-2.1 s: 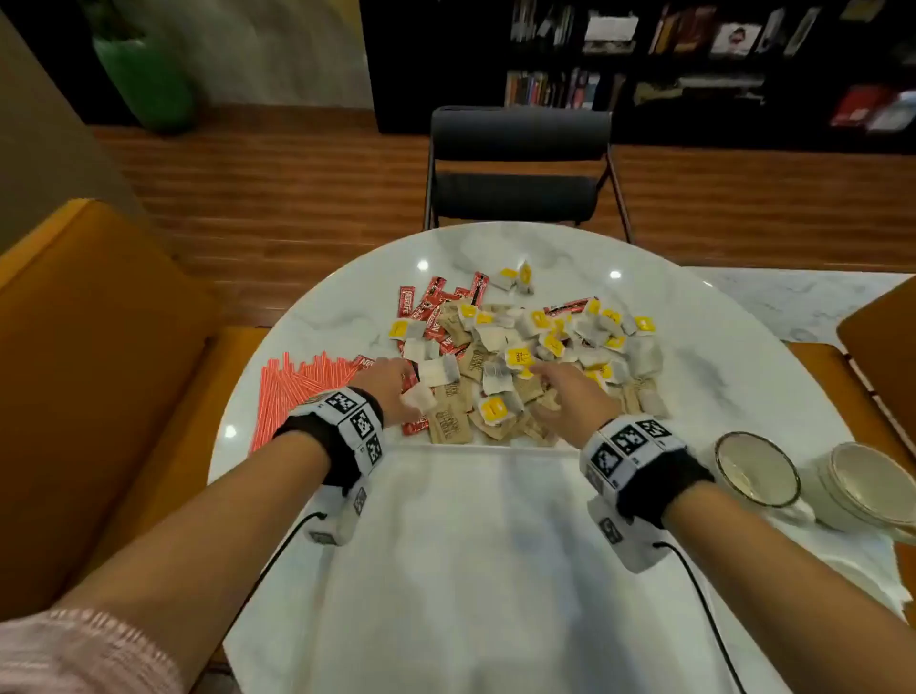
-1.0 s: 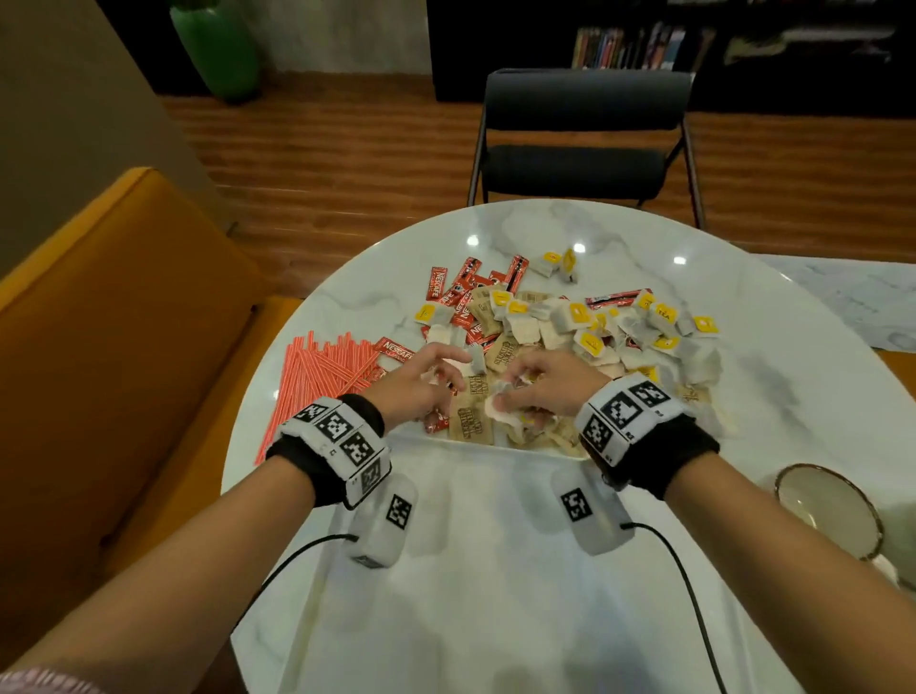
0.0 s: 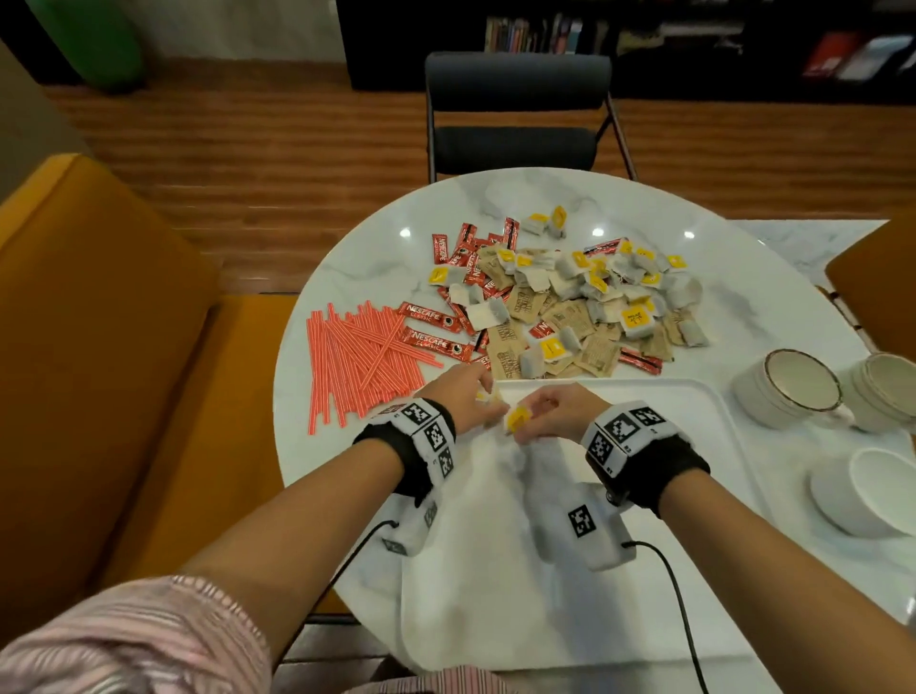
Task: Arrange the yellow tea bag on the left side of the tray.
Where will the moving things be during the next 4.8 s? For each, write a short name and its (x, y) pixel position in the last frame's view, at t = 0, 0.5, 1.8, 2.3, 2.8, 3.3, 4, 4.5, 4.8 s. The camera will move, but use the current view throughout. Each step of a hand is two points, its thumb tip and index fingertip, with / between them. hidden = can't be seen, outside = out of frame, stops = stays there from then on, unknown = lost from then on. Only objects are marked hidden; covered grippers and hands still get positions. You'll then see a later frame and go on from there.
yellow-tag tea bag: (518, 419) (487, 415) (428, 389) (428, 387) stops
yellow-tag tea bag marked TEA: (485, 396) hidden (411, 400) (410, 401) (416, 404) (429, 414) (431, 421) (426, 417) (429, 408)
yellow-tag tea bag: hidden hidden hidden hidden hidden (381, 401) (389, 424) (386, 419) (387, 415)
left hand: (507, 405)/(489, 390) (455, 386)/(456, 378) (433, 411)/(411, 402) (443, 420)/(433, 380) (451, 418)/(443, 381) (422, 398)/(426, 403) (411, 423)/(420, 418) (415, 416)/(411, 416) (411, 403)/(411, 411)
right hand: (514, 439)/(518, 417) (489, 412)/(499, 411) (437, 389)/(448, 385) (421, 397)/(410, 378) (423, 405)/(430, 402) (435, 412)/(439, 403) (434, 417)/(441, 411) (430, 415)/(439, 406) (430, 401)/(444, 397)

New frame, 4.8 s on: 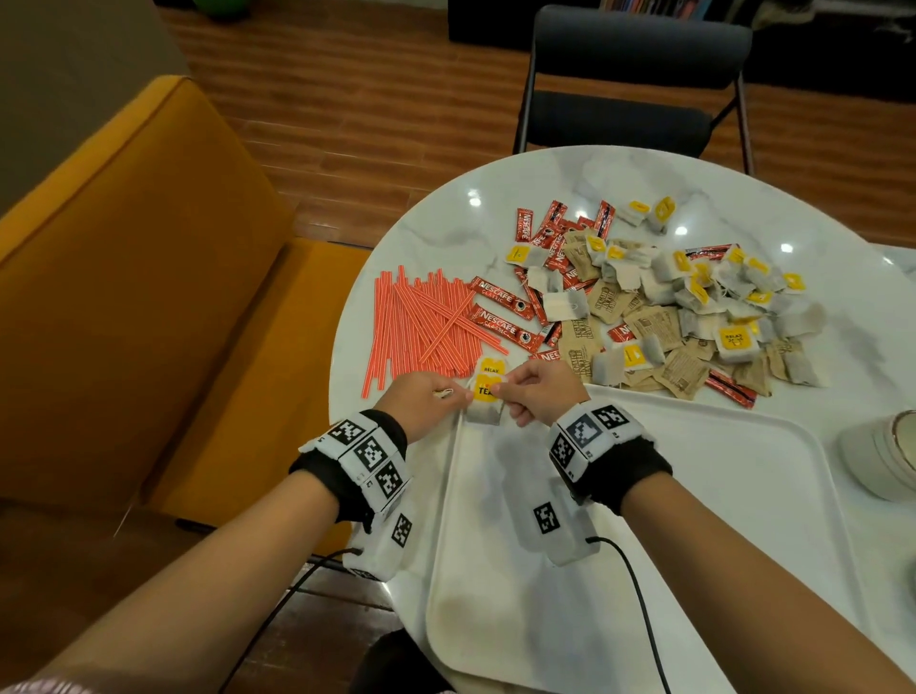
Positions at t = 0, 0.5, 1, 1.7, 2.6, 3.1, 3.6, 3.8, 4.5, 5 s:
yellow-tag tea bag: (442, 392) (453, 390) (465, 388) (494, 389) (489, 425) (484, 402) (486, 396) hidden hidden hidden
yellow-tag tea bag: (640, 353) (640, 353) (640, 353) (640, 353) (640, 353) (640, 353) (640, 353) (631, 348) (593, 345) (558, 386)
yellow-tag tea bag: (608, 368) (608, 368) (608, 368) (608, 368) (608, 368) (608, 368) hidden hidden hidden (625, 356)
left hand: (471, 386)/(468, 394) (486, 409)/(463, 400) (504, 418)/(490, 388) (505, 404)/(509, 372) (479, 416)/(484, 398) (493, 431)/(462, 400) (500, 406)/(475, 382) (542, 393)/(525, 369) (613, 353)/(592, 354) (572, 370)/(572, 363)
right hand: (489, 386)/(505, 386) (490, 377)/(507, 382) (467, 389)/(466, 378) (508, 370)/(524, 376) (496, 411)/(503, 413) (492, 385)/(500, 389) (543, 352)/(562, 351) (598, 346)/(626, 343) (610, 317)/(611, 347) (625, 365)/(622, 331)

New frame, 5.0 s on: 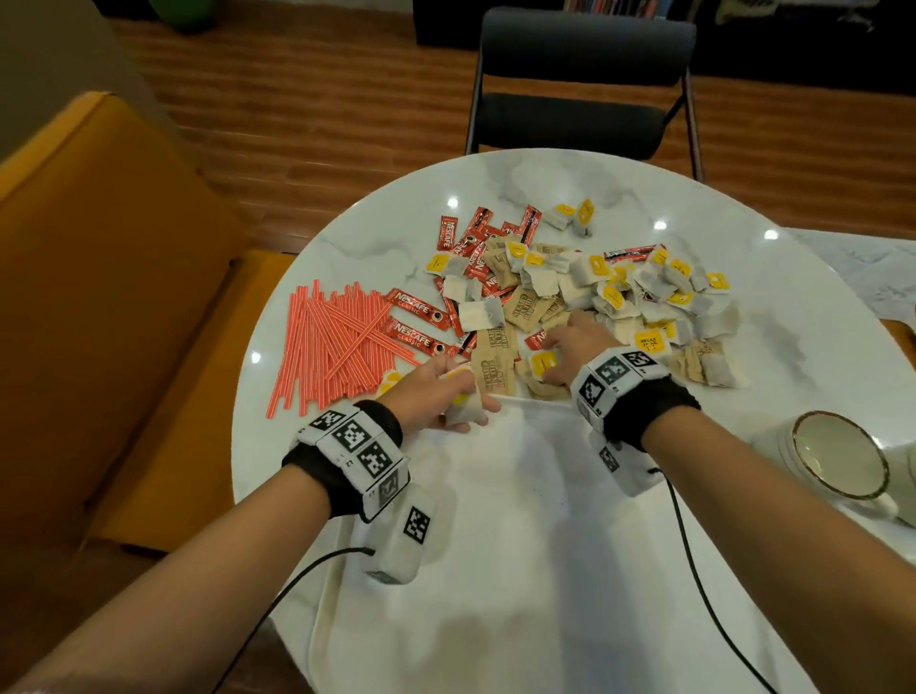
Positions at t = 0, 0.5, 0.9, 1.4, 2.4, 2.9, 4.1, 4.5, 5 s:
yellow-tag tea bag: (464, 401) (411, 397) (383, 391) (345, 447) (353, 436) (357, 431) (377, 477) (377, 454) (383, 445)
yellow-tag tea bag: (544, 365) (545, 351) (456, 402) (383, 463) (387, 432) hidden (388, 423) stops
left hand: (472, 384)/(469, 378) (450, 395)/(448, 395) (424, 401)/(427, 383) (378, 458)/(356, 475) (388, 455)/(356, 440) (394, 462)/(377, 426) (366, 469)/(355, 492) (368, 472)/(343, 464) (381, 455)/(364, 427)
right hand: (541, 374)/(541, 339) (540, 349)/(549, 343) (454, 391)/(461, 385) (389, 455)/(396, 444) (388, 417)/(407, 415) (356, 428)/(365, 420) (389, 459)/(389, 466) (392, 436)/(395, 450) (395, 427)/(401, 436)

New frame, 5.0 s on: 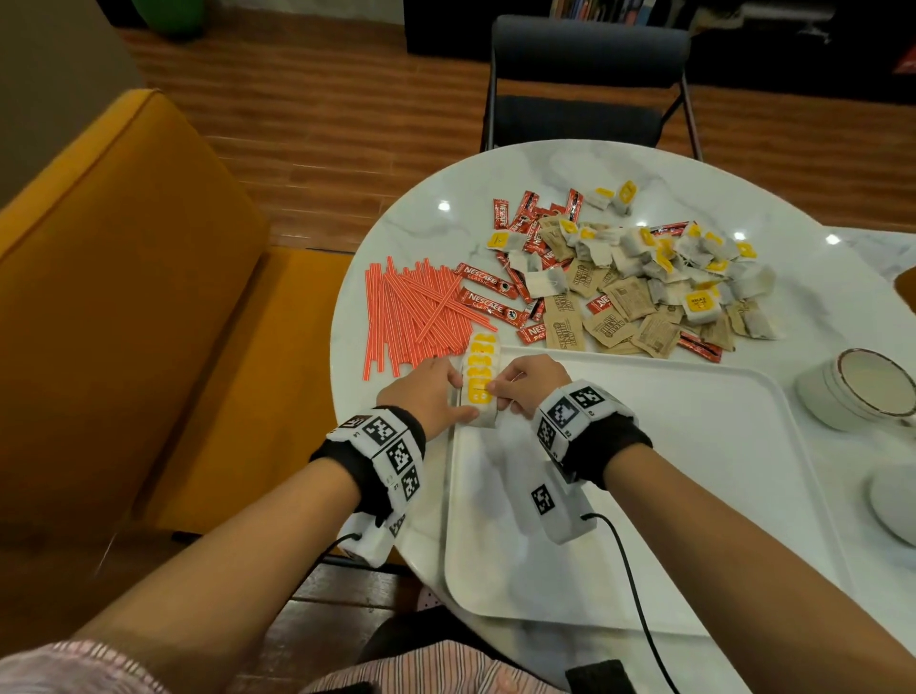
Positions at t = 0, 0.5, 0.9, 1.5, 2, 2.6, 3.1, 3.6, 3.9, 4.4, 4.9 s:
yellow-tag tea bag: (547, 282) (547, 282) (543, 279) (536, 285) (563, 269) (513, 346) (503, 391) (490, 380) (481, 390) (482, 426) (480, 410)
yellow-tag tea bag: (525, 262) (525, 262) (525, 262) (523, 264) (523, 219) (491, 296) (458, 374) (443, 372) (433, 383) (442, 427) hidden
left hand: (481, 404)/(460, 382) (491, 358)/(470, 343) (501, 269)/(501, 257) (508, 269)/(520, 265) (518, 259)/(516, 250) (513, 355)/(500, 354) (497, 396)/(480, 391) (487, 387)/(469, 380) (480, 392)/(456, 388) (484, 434)/(459, 433) (482, 433)/(454, 418)
right hand: (487, 381)/(496, 388) (514, 340)/(525, 343) (541, 276)/(546, 262) (532, 290)/(534, 274) (565, 266)/(562, 265) (518, 352)/(520, 357) (531, 352)/(537, 355) (495, 385)/(478, 379) (486, 408)/(487, 414) (487, 422)/(490, 415) (486, 400)/(497, 404)

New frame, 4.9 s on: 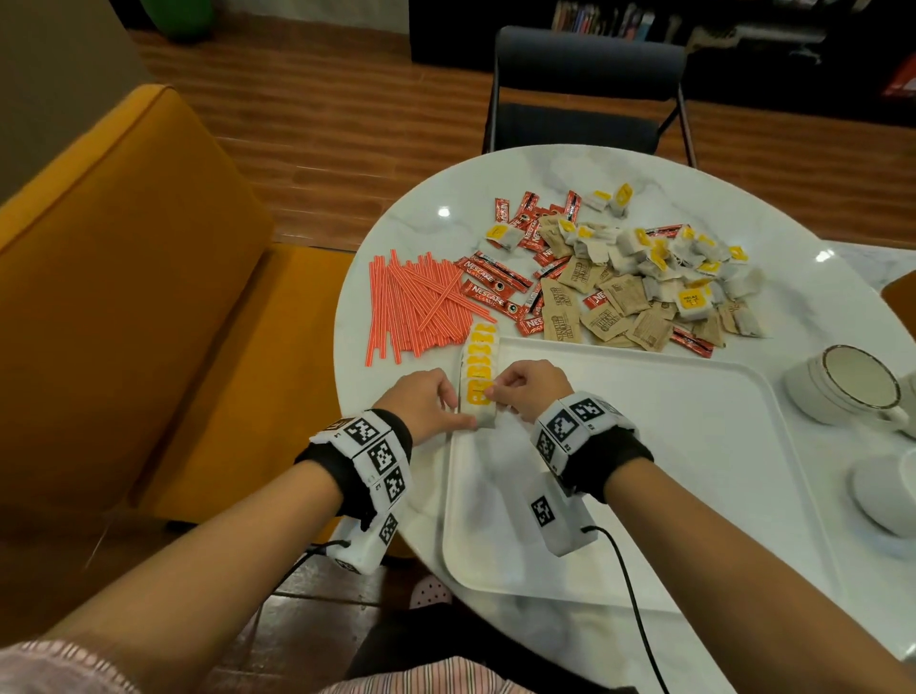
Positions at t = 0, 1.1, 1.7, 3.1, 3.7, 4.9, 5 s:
yellow-tag tea bag: hidden (460, 391) (486, 407) (479, 409) stops
left hand: (481, 418)/(454, 402) (487, 426)/(485, 376) (476, 365)/(484, 382) (481, 437)/(450, 419) (482, 433)/(459, 421) (656, 292)/(653, 251) (663, 292)/(664, 253)
right hand: (485, 387)/(496, 391) (449, 392)/(452, 387) (492, 399)/(497, 397) (485, 396)/(494, 398) (485, 397)/(497, 400) (692, 303)/(708, 252) (682, 301)/(688, 256)

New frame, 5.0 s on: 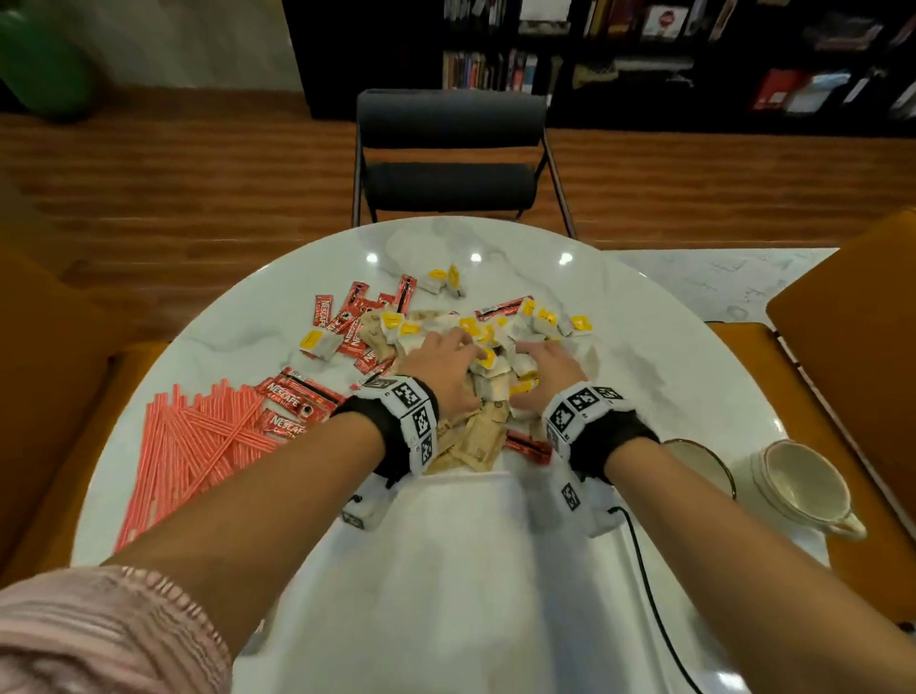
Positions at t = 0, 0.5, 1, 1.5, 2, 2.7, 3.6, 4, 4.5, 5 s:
yellow-tag tea bag: (524, 386) (529, 373) (542, 377) (379, 494) (240, 601) (163, 666) outside outside (179, 678) (169, 690)
bunch of yellow-tag tea bags: (488, 363) (472, 356) (456, 348) (350, 476) (251, 565) (197, 627) outside (165, 686) (187, 679) (193, 654)
left hand: (482, 398)/(484, 349) (504, 391)/(500, 361) (460, 353)/(460, 331) (370, 441)/(393, 459) (276, 515)/(302, 517) (229, 601)/(219, 586) (208, 691)/outside (201, 653)/(170, 661) (239, 660)/(205, 626) (229, 621)/(194, 622)
right hand: (512, 399)/(518, 342) (534, 382)/(531, 376) (526, 370)/(528, 358) (370, 476)/(374, 459) (262, 539)/(271, 504) (220, 579)/(220, 555) (231, 671)/(229, 673) (245, 619)/(242, 625) (254, 605)/(248, 613) (239, 592)/(253, 589)

